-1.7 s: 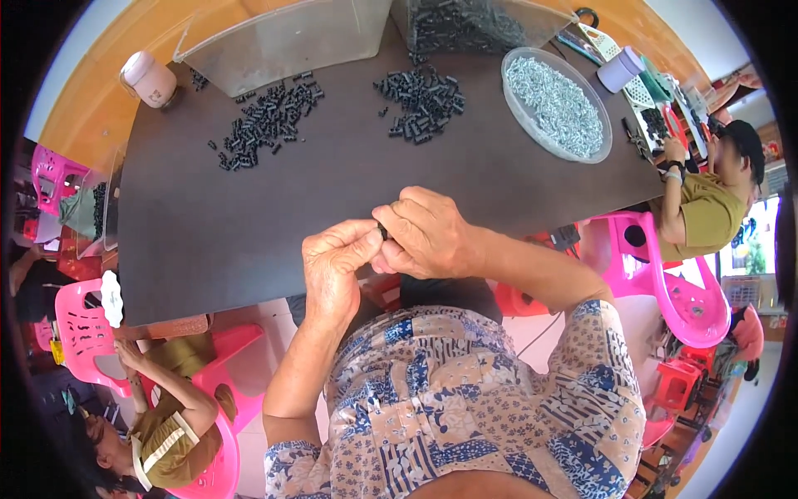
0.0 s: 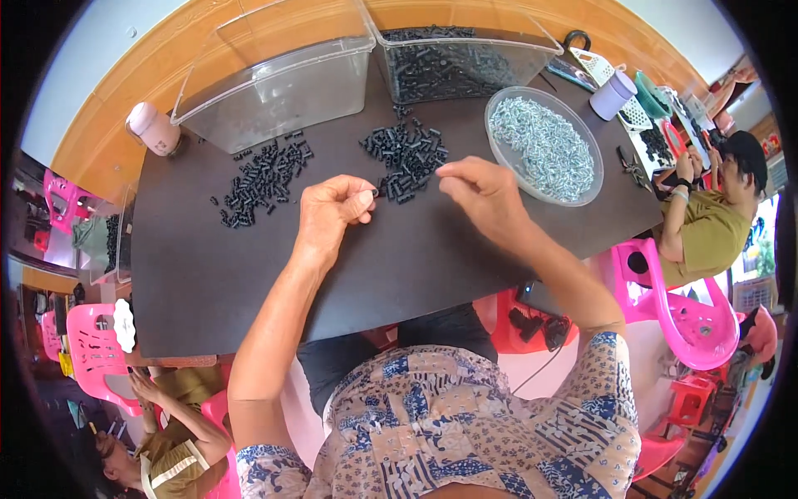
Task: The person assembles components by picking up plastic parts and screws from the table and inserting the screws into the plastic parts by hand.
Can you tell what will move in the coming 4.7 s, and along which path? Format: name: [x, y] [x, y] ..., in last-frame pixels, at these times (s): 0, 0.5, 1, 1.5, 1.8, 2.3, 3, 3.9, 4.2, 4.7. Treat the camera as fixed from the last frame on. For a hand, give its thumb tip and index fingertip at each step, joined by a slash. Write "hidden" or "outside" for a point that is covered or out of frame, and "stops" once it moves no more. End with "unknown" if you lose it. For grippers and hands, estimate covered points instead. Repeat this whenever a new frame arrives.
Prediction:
small black plastic plunger: [375, 192] [403, 241] [426, 227] [434, 228] [430, 234] [399, 248] [355, 259] hidden hidden hidden
black plastic barrel: hidden hidden hidden [377, 192] [376, 202] [360, 240] [344, 249] [373, 248] [375, 248] [379, 254]
left hand: [371, 194]/[372, 192] [400, 244]/[399, 244] [375, 228]/[373, 218] [374, 199]/[374, 186] [368, 208]/[367, 200] [360, 245]/[362, 232] [331, 243]/[335, 244] [363, 240]/[367, 242] [365, 241]/[368, 242] [368, 246]/[373, 245]
right hand: [448, 182]/[445, 172] [412, 246]/[410, 232] [436, 235]/[438, 226] [444, 232]/[443, 225] [438, 235]/[436, 228] [402, 254]/[401, 243] [365, 262]/[362, 254] [528, 145]/[519, 144] [524, 149]/[514, 148] [506, 155]/[507, 157]

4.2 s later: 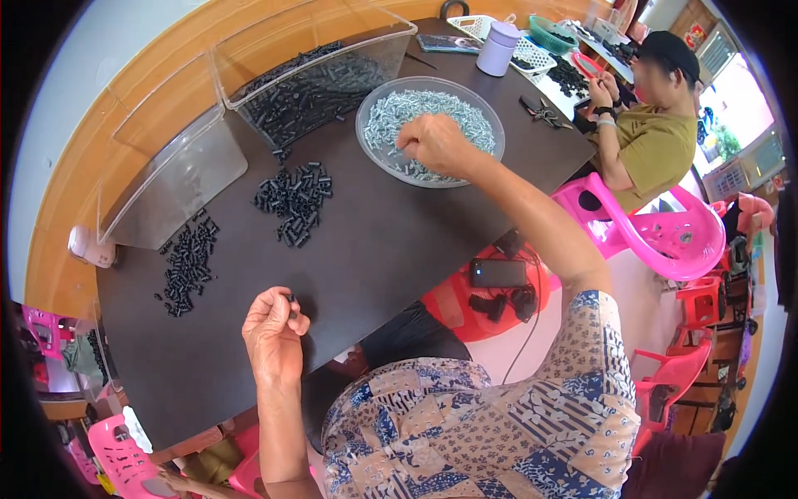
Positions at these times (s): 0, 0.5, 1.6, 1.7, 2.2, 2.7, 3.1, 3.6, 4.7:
small black plastic plunger: hidden hidden hidden hidden [309, 309] [302, 315] [282, 312] [279, 307] [280, 315]
black plastic barrel: [289, 297] [294, 301] [300, 288] [299, 290] [304, 292] [291, 296] [280, 290] [273, 299] [286, 316]
small silver metal spring: hidden hidden hidden [361, 172] [308, 294] hidden hidden hidden hidden
left hand: [277, 294]/[282, 293] [281, 297]/[287, 295] [283, 289]/[293, 284] [283, 287]/[294, 282] [285, 292]/[296, 284] [280, 300]/[290, 295] [266, 297]/[276, 288] [259, 305]/[269, 298] [277, 323]/[282, 311]
right hand: [411, 143]/[402, 145] [398, 156]/[400, 156] [398, 146]/[403, 143] [373, 177]/[376, 174] [314, 293]/[320, 288] [293, 297]/[308, 285] [289, 313]/[277, 308] [290, 305]/[277, 303] [288, 311]/[280, 307]

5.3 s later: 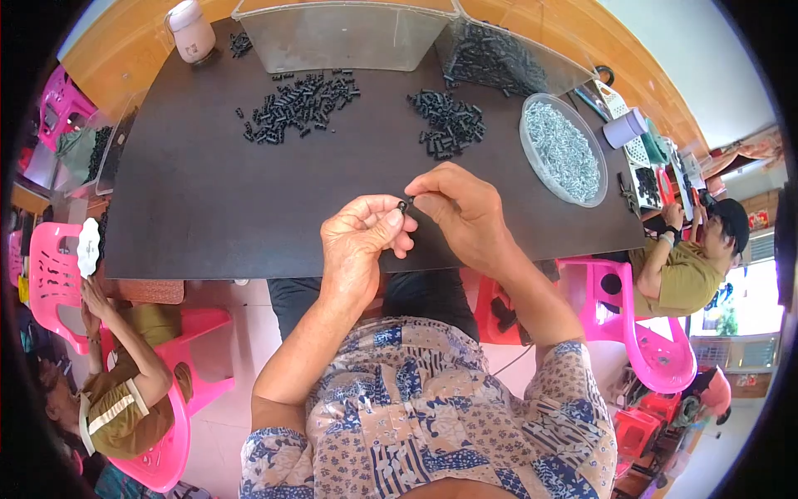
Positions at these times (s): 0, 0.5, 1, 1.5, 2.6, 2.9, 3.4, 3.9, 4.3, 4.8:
small black plastic plunger: [410, 200] [407, 212] [404, 206] [400, 201] [396, 201] [399, 206] [396, 201] [394, 205] stops
right hand: [424, 199]/[421, 191] [423, 214]/[418, 206] [414, 215]/[411, 206] [412, 200]/[410, 194] [409, 203]/[406, 196] [407, 213]/[401, 196] [410, 205]/[407, 195] [404, 205]/[401, 194] [402, 209]/[402, 197] [393, 229]/[393, 198]

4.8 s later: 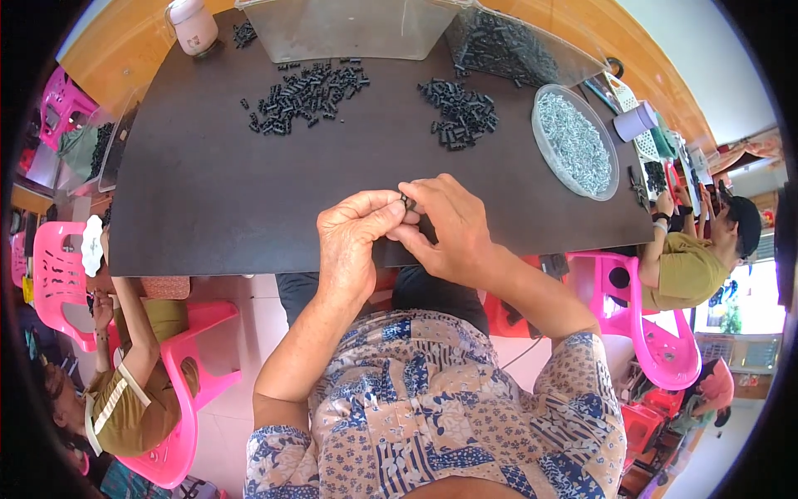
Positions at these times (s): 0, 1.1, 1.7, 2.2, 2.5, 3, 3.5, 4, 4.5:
left hand: [398, 203]/[403, 199] [401, 206]/[409, 206] [412, 92]/[425, 76] [461, 82]/[461, 71] [461, 84]/[458, 77] [442, 87]/[451, 81] [439, 97]/[447, 85] [429, 94]/[435, 74] [426, 137]/[436, 115]
right hand: [407, 221]/[407, 189] [424, 212]/[430, 186] [546, 28]/[541, 16] [516, 18]/[519, 21] [520, 18]/[523, 21] [493, 68]/[486, 63] [466, 90]/[461, 86] [501, 85]/[502, 85] [485, 101]/[485, 93]

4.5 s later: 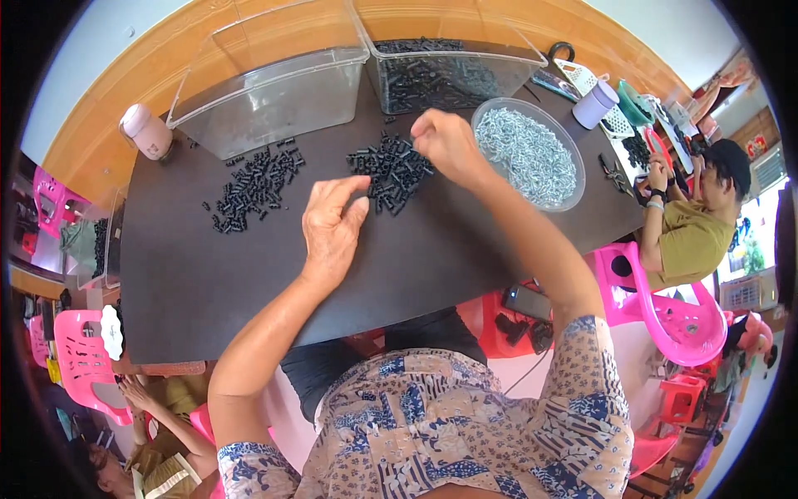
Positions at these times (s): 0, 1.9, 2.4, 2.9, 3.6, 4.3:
left hand: [364, 203]/[366, 180] [387, 261]/[386, 257] [390, 273]/[388, 266] [388, 280]/[387, 271] stops
right hand: [423, 142]/[421, 134] [400, 261]/[397, 249] [502, 151]/[494, 146] [506, 154]/[498, 151] [503, 152]/[500, 151] [509, 150]/[511, 154]

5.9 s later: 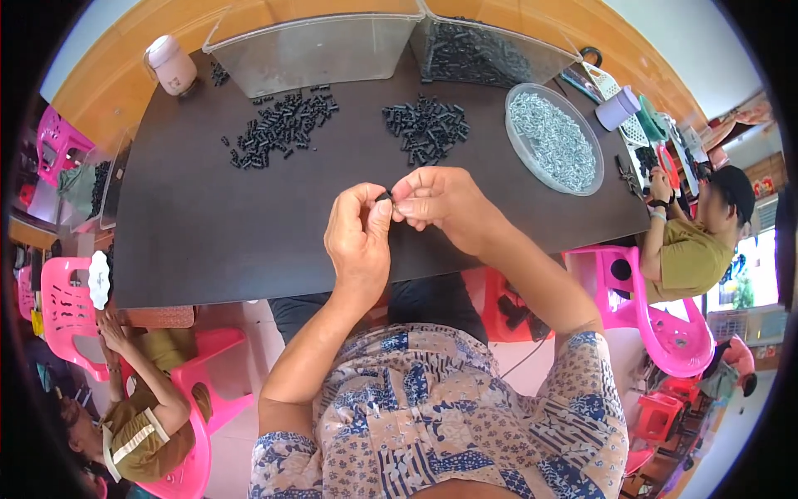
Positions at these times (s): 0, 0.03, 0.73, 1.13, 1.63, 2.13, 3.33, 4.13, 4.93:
black plastic barrel: [384, 197] [382, 197] [367, 199] [365, 195] [362, 196] [356, 200] [364, 216] [370, 222] [373, 222]
small silver metal spring: [395, 207] [394, 208] [376, 214] [376, 209] [374, 210] [368, 215] hidden hidden hidden
small silver metal spring: hidden hidden [400, 148] [360, 146] stops
left hand: [386, 202]/[378, 194] [384, 202]/[375, 195] [366, 203]/[363, 198] [368, 200]/[364, 196] [365, 201]/[361, 196] [357, 206]/[354, 199] [362, 215]/[365, 206] [371, 226]/[373, 218] [372, 228]/[375, 219]
right hand: [399, 204]/[397, 197] [398, 205]/[396, 196] [415, 136]/[409, 126] [401, 194]/[405, 184] [407, 183]/[402, 171] [390, 194]/[384, 181] [380, 230]/[372, 202] [453, 162]/[451, 156] [404, 143]/[406, 140]

